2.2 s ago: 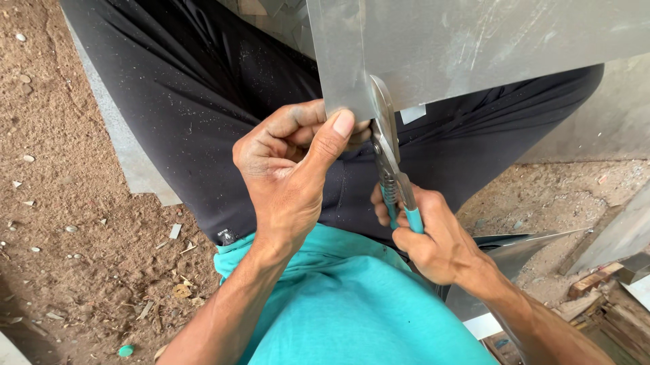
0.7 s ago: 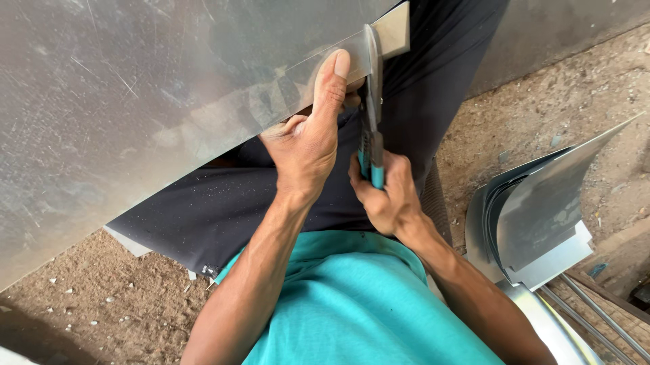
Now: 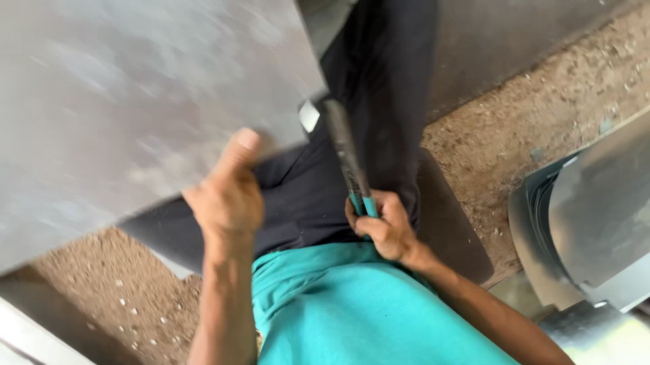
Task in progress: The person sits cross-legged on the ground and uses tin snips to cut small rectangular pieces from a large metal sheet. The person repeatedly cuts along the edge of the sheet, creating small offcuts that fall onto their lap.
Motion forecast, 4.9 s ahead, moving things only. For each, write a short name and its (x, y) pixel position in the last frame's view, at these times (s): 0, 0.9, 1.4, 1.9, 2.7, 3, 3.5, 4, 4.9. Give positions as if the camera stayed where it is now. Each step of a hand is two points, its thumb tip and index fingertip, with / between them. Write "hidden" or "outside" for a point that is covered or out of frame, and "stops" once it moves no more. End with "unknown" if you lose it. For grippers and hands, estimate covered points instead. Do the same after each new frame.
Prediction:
tin snips with teal handles: (348, 162) (421, 142) (335, 148) (277, 178) (246, 169) (252, 169) (360, 149) (352, 149) (371, 152)
large flat metal sheet: (142, 106) (565, 32) (484, 44) stops
large flat metal sheet: hidden outside outside (132, 71) (123, 82) (135, 93) (181, 128) (177, 133) (104, 155)
left hand: (259, 144)/(257, 131) (575, 103)/(573, 103) (102, 26)/(57, 3) (100, 182)/(93, 167) (121, 178)/(126, 178) (27, 130)/(90, 161) (306, 116)/(306, 110) (305, 126)/(302, 119) outside
right hand: (359, 220)/(350, 217) (387, 174)/(371, 168) (350, 205)/(341, 201) (320, 229)/(295, 211) (278, 218)/(277, 216) (304, 210)/(292, 210) (375, 224)/(349, 186) (359, 220)/(347, 203) (377, 203)/(372, 205)

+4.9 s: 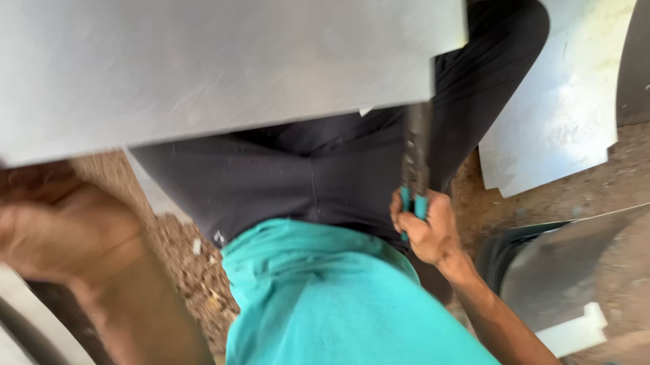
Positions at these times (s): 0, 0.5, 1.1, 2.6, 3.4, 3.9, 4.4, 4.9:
tin snips with teal handles: (415, 164) (337, 147) (347, 145) (410, 128) (432, 150) (311, 152) (305, 141) (322, 147)
large flat metal sheet: (223, 66) (339, 22) (321, 25) (238, 50) (262, 35) (281, 22) stops
left hand: outside (245, 113)/(254, 103) (243, 92)/(248, 89) (383, 65)/(380, 60) unknown
right hand: (402, 215)/(395, 214) (353, 228)/(330, 186) (360, 207)/(355, 204) (398, 193)/(398, 177) (404, 205)/(396, 197) (334, 231)/(302, 190) (329, 210)/(310, 189) (362, 208)/(341, 196)

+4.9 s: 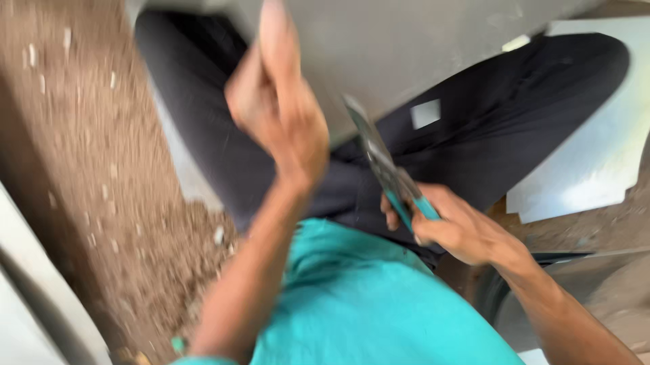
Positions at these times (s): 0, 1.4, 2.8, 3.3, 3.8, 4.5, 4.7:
tin snips with teal handles: (381, 162) (493, 202) (407, 169) (406, 156) (476, 177) (469, 155) (467, 149)
large flat metal sheet: (406, 46) (298, 56) (479, 59) (477, 56) (359, 42) (288, 51) (289, 40)
left hand: (287, 30)/(305, 72) (495, 159)/(473, 129) (350, 121)/(354, 113) (348, 108)/(350, 106) (421, 78)/(418, 103) (476, 106)/(471, 93) (480, 93)/(469, 81)
right hand: (417, 230)/(392, 214) (462, 251)/(459, 241) (415, 246)/(391, 196) (412, 221)/(402, 216) (451, 237)/(436, 196) (431, 216)/(426, 193) (440, 207)/(439, 199)

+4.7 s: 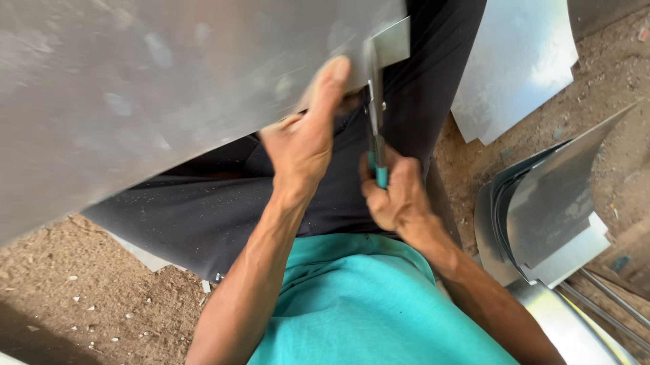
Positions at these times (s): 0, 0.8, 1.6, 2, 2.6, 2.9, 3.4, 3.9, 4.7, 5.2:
tin snips with teal handles: (375, 114) (386, 190) (446, 174) (382, 126) (287, 153) (272, 147) (283, 143) (378, 136) (386, 126) (424, 119)
large flat metal sheet: (162, 86) (228, 26) (506, 54) stops
large flat metal sheet: hidden hidden outside outside (142, 8) (112, 31) (94, 36) (127, 78) (207, 87) (183, 112)
left hand: (333, 68)/(326, 58) (370, 168)/(353, 145) (586, 95)/(586, 74) outside (142, 149)/(137, 129) (149, 154)/(158, 143) (145, 156)/(152, 149) (242, 94)/(259, 108) (347, 97)/(340, 88) (368, 106)/(347, 89)
right hand: (374, 179)/(373, 171) (378, 208)/(372, 202) (426, 197)/(420, 188) (379, 186)/(371, 182) (337, 216)/(299, 194) (319, 215)/(280, 184) (324, 196)/(315, 192) (391, 204)/(360, 171) (390, 192)/(381, 185) (416, 182)/(410, 175)

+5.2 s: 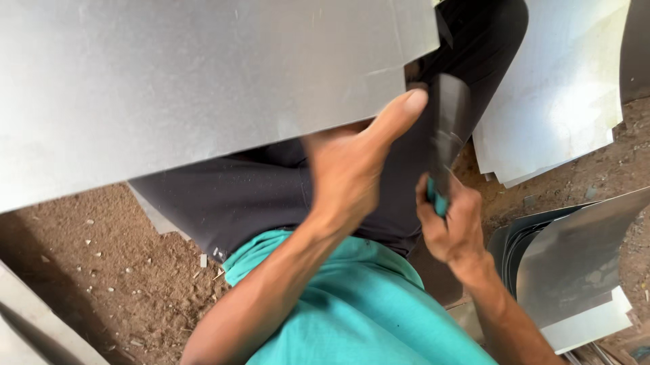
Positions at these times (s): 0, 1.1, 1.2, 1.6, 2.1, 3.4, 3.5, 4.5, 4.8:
tin snips with teal handles: (444, 144) (327, 158) (327, 155) (341, 150) (394, 142) (381, 147) (373, 145) (303, 155) (305, 148)
large flat metal sheet: (203, 81) (266, 47) (260, 48) (253, 57) (220, 93) hidden hidden (210, 51) (164, 57)
left hand: (381, 113)/(366, 96) (241, 140)/(245, 132) (239, 140)/(243, 133) (188, 48)/(200, 64) (364, 95)/(364, 87) unknown
right hand: (424, 205)/(419, 197) (344, 227)/(328, 200) (348, 223)/(335, 205) (376, 210)/(361, 199) (381, 218)/(370, 174) (382, 202)/(380, 204) (377, 202)/(374, 203) (334, 222)/(323, 210) (340, 211)/(337, 208)

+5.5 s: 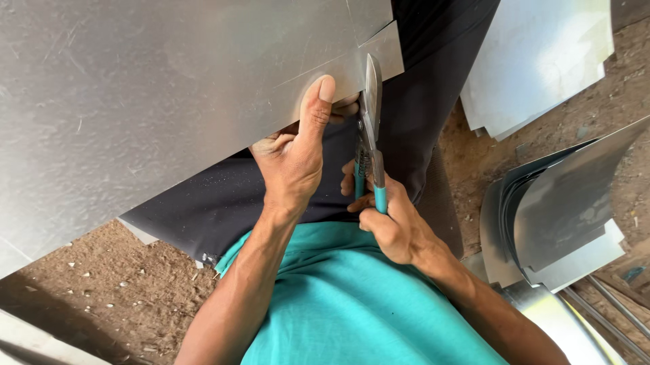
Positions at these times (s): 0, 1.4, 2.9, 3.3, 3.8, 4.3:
tin snips with teal handles: (370, 137) (355, 135) (391, 135) (363, 121) (365, 113) (347, 134)
large flat metal sheet: (168, 96) (150, 95) (156, 65) (155, 102) (134, 99) (121, 54)
left hand: (326, 95)/(327, 88) outside (256, 74)/(270, 94) (320, 79)/(316, 62) (305, 71)/(301, 61) (208, 106)/(175, 82)
right hand: (366, 218)/(345, 174) (374, 201)/(365, 194) (388, 206)/(364, 166) (356, 204)/(340, 158) (369, 179)/(368, 172) (371, 192)/(366, 187)

